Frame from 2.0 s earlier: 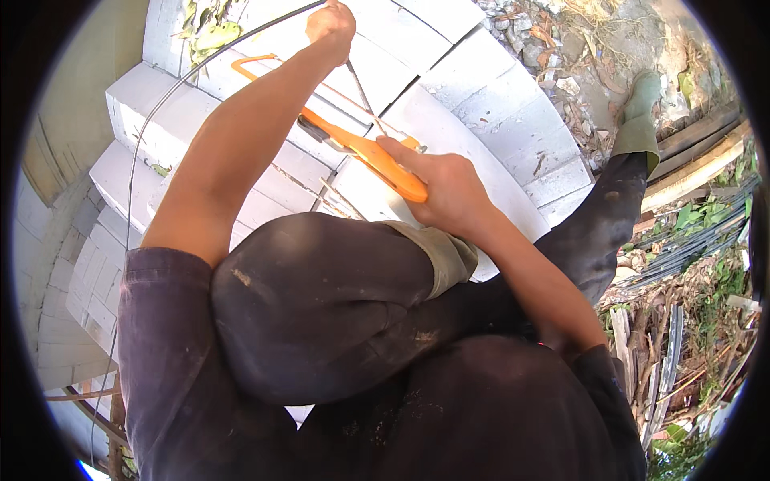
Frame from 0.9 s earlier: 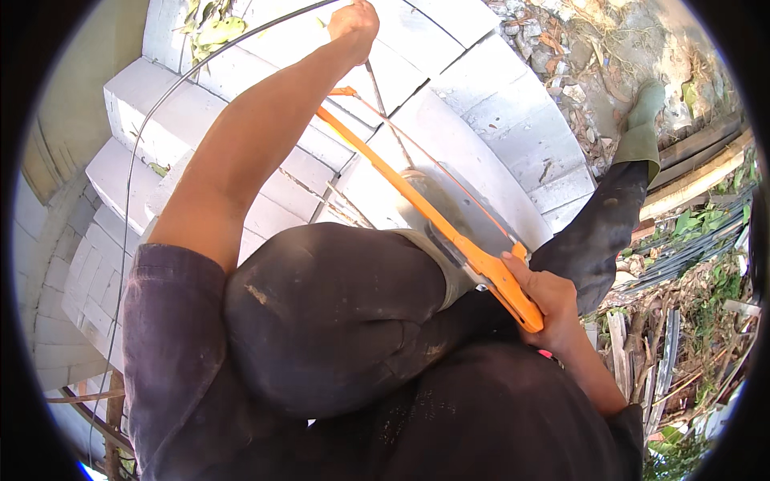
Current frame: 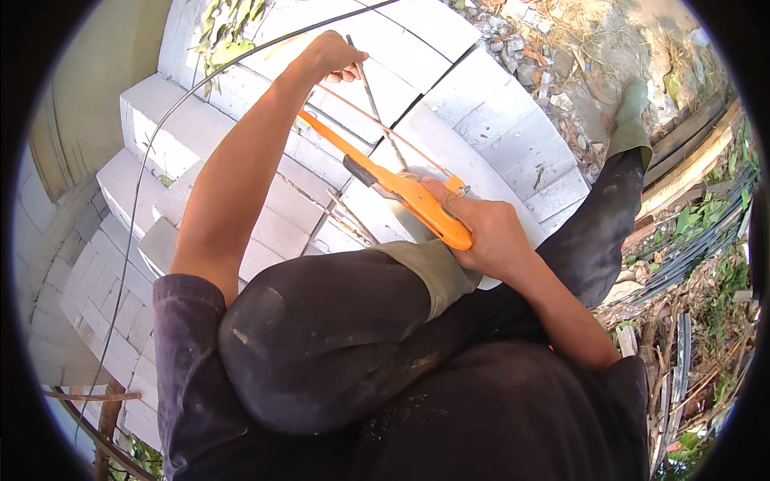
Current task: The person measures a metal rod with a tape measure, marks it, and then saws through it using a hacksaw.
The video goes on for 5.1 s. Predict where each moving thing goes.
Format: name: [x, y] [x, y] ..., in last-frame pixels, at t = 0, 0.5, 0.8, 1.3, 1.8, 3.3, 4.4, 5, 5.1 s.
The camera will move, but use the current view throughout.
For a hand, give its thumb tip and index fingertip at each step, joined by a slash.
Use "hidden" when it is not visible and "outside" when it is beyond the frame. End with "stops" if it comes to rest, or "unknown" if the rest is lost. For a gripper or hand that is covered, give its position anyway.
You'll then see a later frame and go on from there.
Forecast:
orange hacksaw: [373, 166] [364, 149] [387, 166] [365, 148] [347, 142] [341, 123] [400, 202] [344, 139] [340, 131]
short metal rod piece: [363, 78] [366, 84] [366, 87] [375, 85] [376, 89] [378, 94] [371, 96] [381, 92] [378, 94]
left hand: [370, 54]/[357, 71] [371, 54]/[360, 68] [368, 57]/[358, 71] [379, 50]/[368, 61] [379, 59]/[369, 69] [381, 70]/[372, 80] [370, 72]/[365, 80] [385, 68]/[377, 76] [383, 69]/[374, 77]
right hand: [456, 236]/[432, 186] [435, 222]/[415, 173] [457, 232]/[436, 183] [438, 210]/[415, 164] [421, 205]/[398, 158] [413, 196]/[392, 156] [484, 269]/[460, 219] [421, 204]/[399, 154] [417, 209]/[395, 158]

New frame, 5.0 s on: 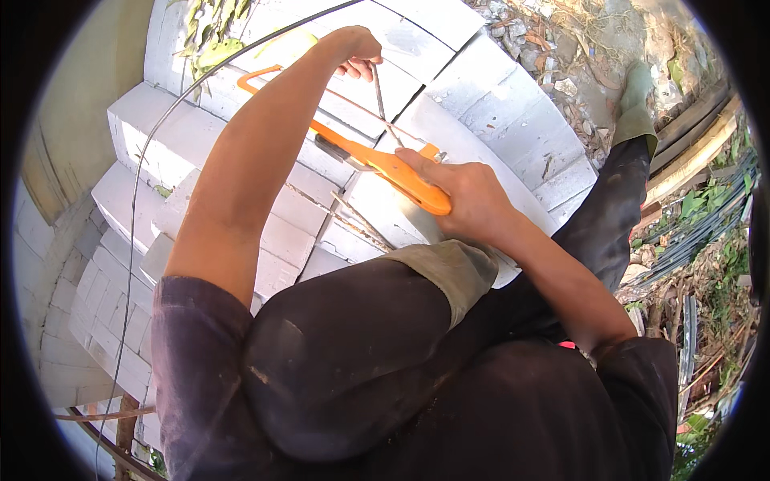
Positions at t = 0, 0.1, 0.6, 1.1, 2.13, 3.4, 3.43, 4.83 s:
orange hacksaw: [343, 142] [340, 136] [351, 149] [373, 162] [391, 225] [578, 84] [581, 88] outside
short metal rod piece: [377, 87] [374, 89] [372, 90] [372, 89] [365, 84] [325, 107] [328, 112] [387, 165]
left hand: [379, 61]/[371, 70] [377, 62]/[368, 72] [373, 63]/[367, 72] [374, 60]/[368, 69] [360, 54]/[355, 62] [294, 112]/[302, 118] [298, 119]/[307, 124] [400, 179]/[393, 187]
right hand: [429, 204]/[403, 154] [425, 210]/[399, 159] [436, 217]/[411, 168] [464, 234]/[432, 181] [476, 288]/[454, 227] [606, 179]/[607, 187] [606, 180]/[607, 189] [573, 52]/[565, 35]

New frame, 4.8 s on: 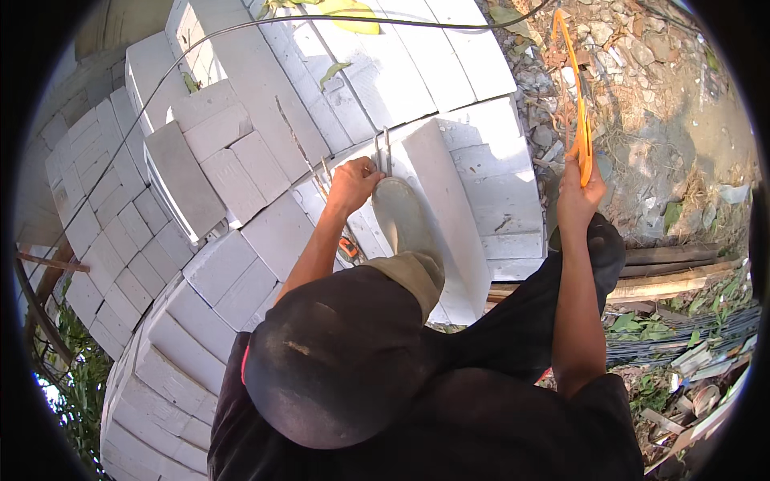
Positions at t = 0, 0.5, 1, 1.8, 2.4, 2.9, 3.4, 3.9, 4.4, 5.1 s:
orange hacksaw: [579, 99] [589, 78] [594, 111] [573, 98] [521, 103] [514, 115] [471, 128] stops
short metal rod piece: [378, 159] [388, 167] [392, 164] [394, 164] [394, 160] [367, 134] [351, 112] [356, 106] [359, 110] [373, 104]
long metal rod: [389, 154] [389, 154] [389, 154] [389, 154] [388, 188] [364, 179] [354, 165] [362, 163] [359, 163] [368, 166]
left hand: [382, 175]/[373, 177] [384, 152]/[380, 149] [392, 141]/[389, 144] [397, 142]/[392, 141] [399, 142]/[395, 143] [365, 109]/[370, 111] [342, 86]/[351, 86] [346, 78]/[356, 79] [348, 81]/[359, 82] [363, 74]/[374, 74]
right hand: [569, 158]/[574, 142] [585, 136]/[584, 127] [587, 157]/[586, 150] [569, 143]/[576, 130] [503, 148]/[531, 119] [504, 146]/[525, 118] [439, 134]/[439, 122] [459, 134]/[461, 133] [461, 136]/[464, 130] [392, 159]/[389, 155]

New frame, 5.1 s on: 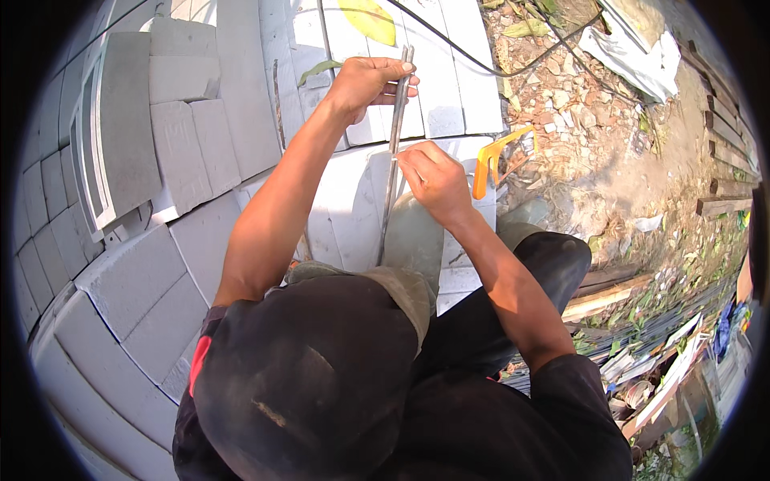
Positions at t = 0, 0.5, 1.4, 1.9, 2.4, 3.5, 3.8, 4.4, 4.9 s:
short metal rod piece: [399, 101] [400, 101] [401, 97] [421, 103] [416, 102] [429, 64] [470, 55] [472, 128] [421, 151]
long metal rod: [395, 161] [393, 161] [396, 160] [402, 163] [402, 163] [407, 156] [414, 152] [411, 142] [401, 144]
left hand: [409, 66]/[412, 72] [412, 65]/[413, 72] [413, 65]/[413, 71] [435, 76]/[433, 83] [429, 73]/[428, 79] [389, 190]/[382, 191] [391, 190]/[386, 189] [393, 171]/[387, 170] [397, 157]/[394, 150]
right hand: [406, 163]/[405, 158] [402, 162]/[403, 156] [419, 159]/[421, 154] [471, 184]/[476, 173] [406, 116]/[410, 126] [420, 77]/[424, 79] [463, 59]/[461, 62] [455, 141]/[455, 141] [406, 167]/[413, 170]

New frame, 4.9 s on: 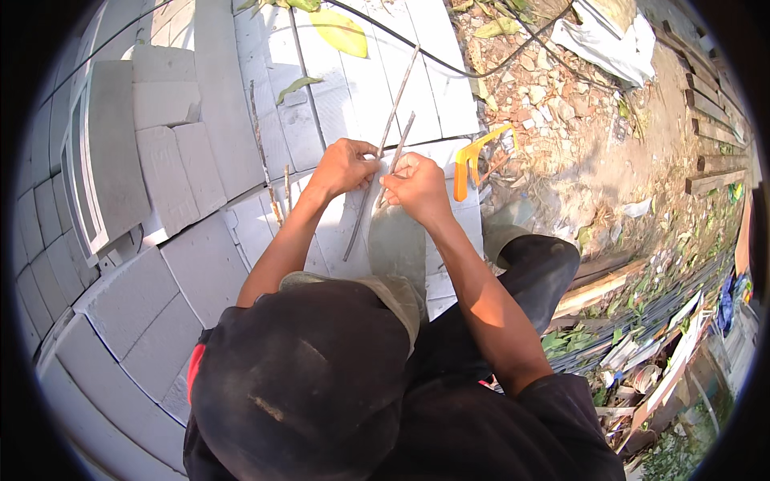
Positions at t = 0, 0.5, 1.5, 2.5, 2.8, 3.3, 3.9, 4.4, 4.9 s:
orange hacksaw: [478, 150] [478, 150] [478, 150] [533, 166] [547, 155] [576, 122] [458, 193] [453, 212] [466, 218]
short metal rod piece: [397, 159] [389, 159] [431, 93] stops
long metal rod: [379, 154] [368, 154] [372, 152] [380, 153] [383, 156] [406, 159] [415, 171] [420, 182] [420, 181]
left hand: [376, 167]/[373, 160] [369, 161]/[370, 160] [373, 163]/[368, 151] [369, 173]/[363, 163] [376, 175]/[366, 165] [377, 173]/[381, 168] [381, 192]/[388, 188] [394, 200]/[387, 192] [379, 198]/[378, 195]
right hand: [385, 176]/[392, 179] [380, 176]/[388, 178] [441, 120]/[449, 115] [521, 173]/[526, 179] [537, 220]/[536, 228] [572, 236]/[572, 235] [503, 279]/[517, 234] [481, 302]/[488, 262] [474, 310]/[486, 264]

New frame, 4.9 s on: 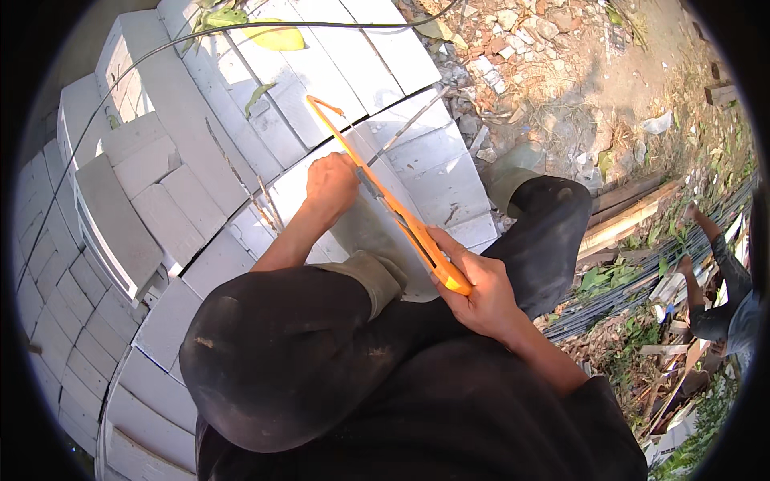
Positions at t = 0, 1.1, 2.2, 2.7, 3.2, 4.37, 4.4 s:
orange hacksaw: [383, 192] [372, 201] [371, 218] [375, 234] [380, 232] [382, 225] [380, 221]
left hand: [349, 177]/[348, 174] [334, 147]/[318, 142] [427, 139]/[411, 133] [421, 137]/[402, 130] [422, 137]/[400, 129] [424, 135]/[410, 130] [424, 135]/[410, 131]
right hand: [437, 277]/[437, 227] [416, 291]/[417, 245] [411, 304]/[415, 255] [416, 322]/[420, 275] [424, 312]/[424, 266] [432, 307]/[430, 262] [430, 304]/[428, 259]

